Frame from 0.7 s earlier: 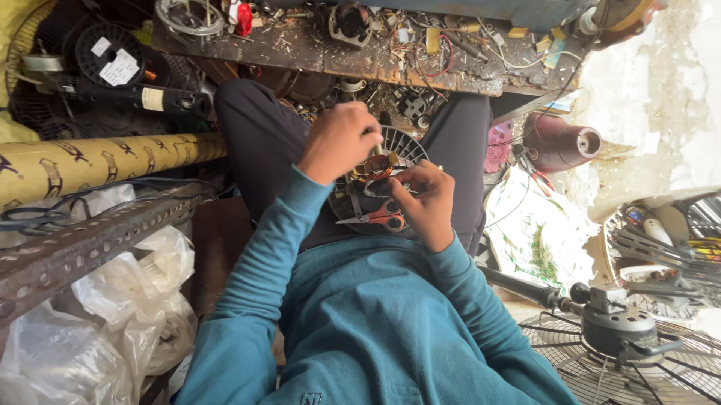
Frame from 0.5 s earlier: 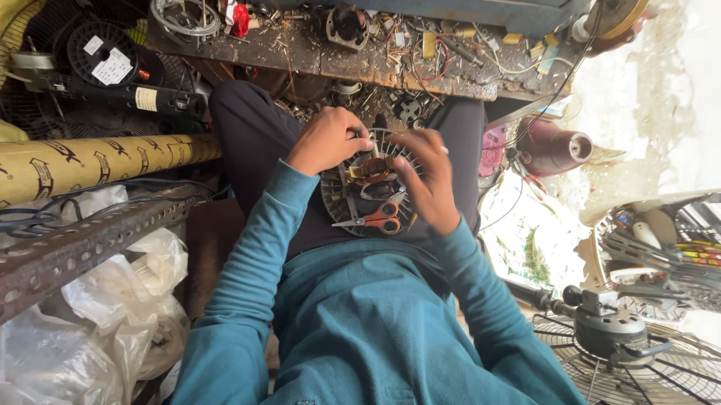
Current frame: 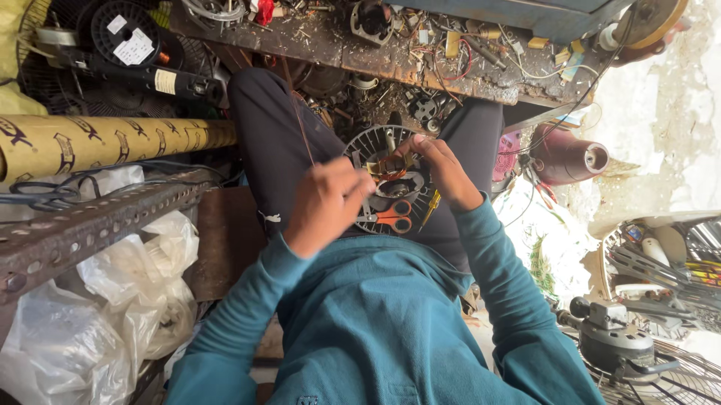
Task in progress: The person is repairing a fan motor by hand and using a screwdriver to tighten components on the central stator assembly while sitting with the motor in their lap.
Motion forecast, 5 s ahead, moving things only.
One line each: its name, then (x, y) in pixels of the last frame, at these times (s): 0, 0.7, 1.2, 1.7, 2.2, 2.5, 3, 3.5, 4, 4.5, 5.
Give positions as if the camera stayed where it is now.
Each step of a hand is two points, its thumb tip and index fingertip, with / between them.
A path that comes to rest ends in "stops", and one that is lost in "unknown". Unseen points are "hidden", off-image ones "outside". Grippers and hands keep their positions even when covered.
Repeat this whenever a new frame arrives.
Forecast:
fan motor stator with copper coils: (390, 171) (389, 178) (384, 171) (388, 166) (386, 180) (389, 181) (391, 187) (389, 191) (387, 188) (398, 201) (393, 189)
yellow screwdriver: (431, 206) (431, 206) (431, 206) (431, 206) (431, 206) (431, 206) (431, 206) (431, 206) (431, 206) (437, 190) (455, 210)
thin copper wire: (302, 126) (310, 133) (304, 128) (302, 119) (295, 112) (299, 112) (304, 112) (312, 103) (309, 107) (301, 111) (327, 115)
left hand: (372, 181)/(365, 180) (379, 210)/(381, 204) (377, 204)/(379, 194) (379, 205)/(378, 194) (379, 207)/(377, 194) (379, 207)/(381, 198) (377, 208)/(378, 204) (378, 217)/(369, 219) (374, 217)/(362, 223) (376, 218)/(373, 215) (385, 227)/(379, 212)
right hand: (419, 138)/(397, 159) (401, 194)/(388, 177) (395, 183)/(401, 168) (390, 187)/(390, 173) (395, 158)/(390, 159) (395, 163)/(390, 164) (399, 169)/(387, 169) (393, 168)/(379, 169) (388, 162)/(375, 157) (437, 163)/(427, 152) (439, 212)/(432, 186)

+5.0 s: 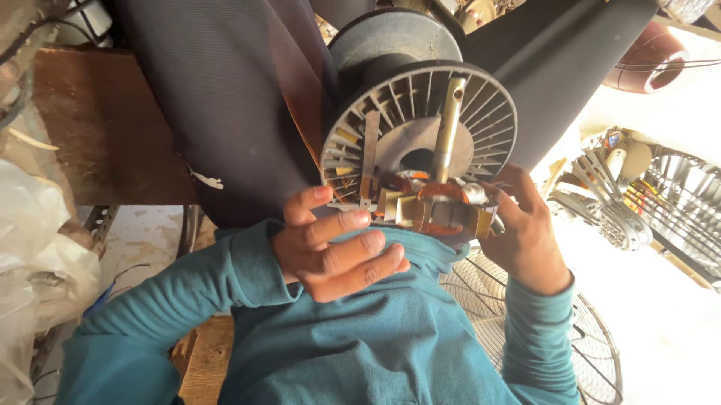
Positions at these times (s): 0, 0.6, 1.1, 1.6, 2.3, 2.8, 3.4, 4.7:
fan motor stator with copper coils: (434, 208) (444, 232) (466, 227) (478, 228) (478, 229) (476, 234) (474, 234) (432, 226)
yellow screwdriver: (491, 217) (500, 247) (519, 283) (494, 287) (489, 290) (494, 294) (509, 286) (508, 280)
left hand: (402, 260)/(404, 255) (465, 249)/(459, 192) (476, 236)/(495, 185) (478, 233)/(521, 193) (479, 234)/(512, 199) (475, 241)/(512, 209) (477, 235)/(514, 210) (452, 247)/(458, 207)
right hand: (470, 214)/(481, 184) (492, 258)/(501, 233) (518, 300)/(564, 300) (494, 289)/(516, 314) (493, 308)/(500, 332) (493, 320)/(504, 340) (512, 328)/(526, 343) (525, 301)/(557, 294)

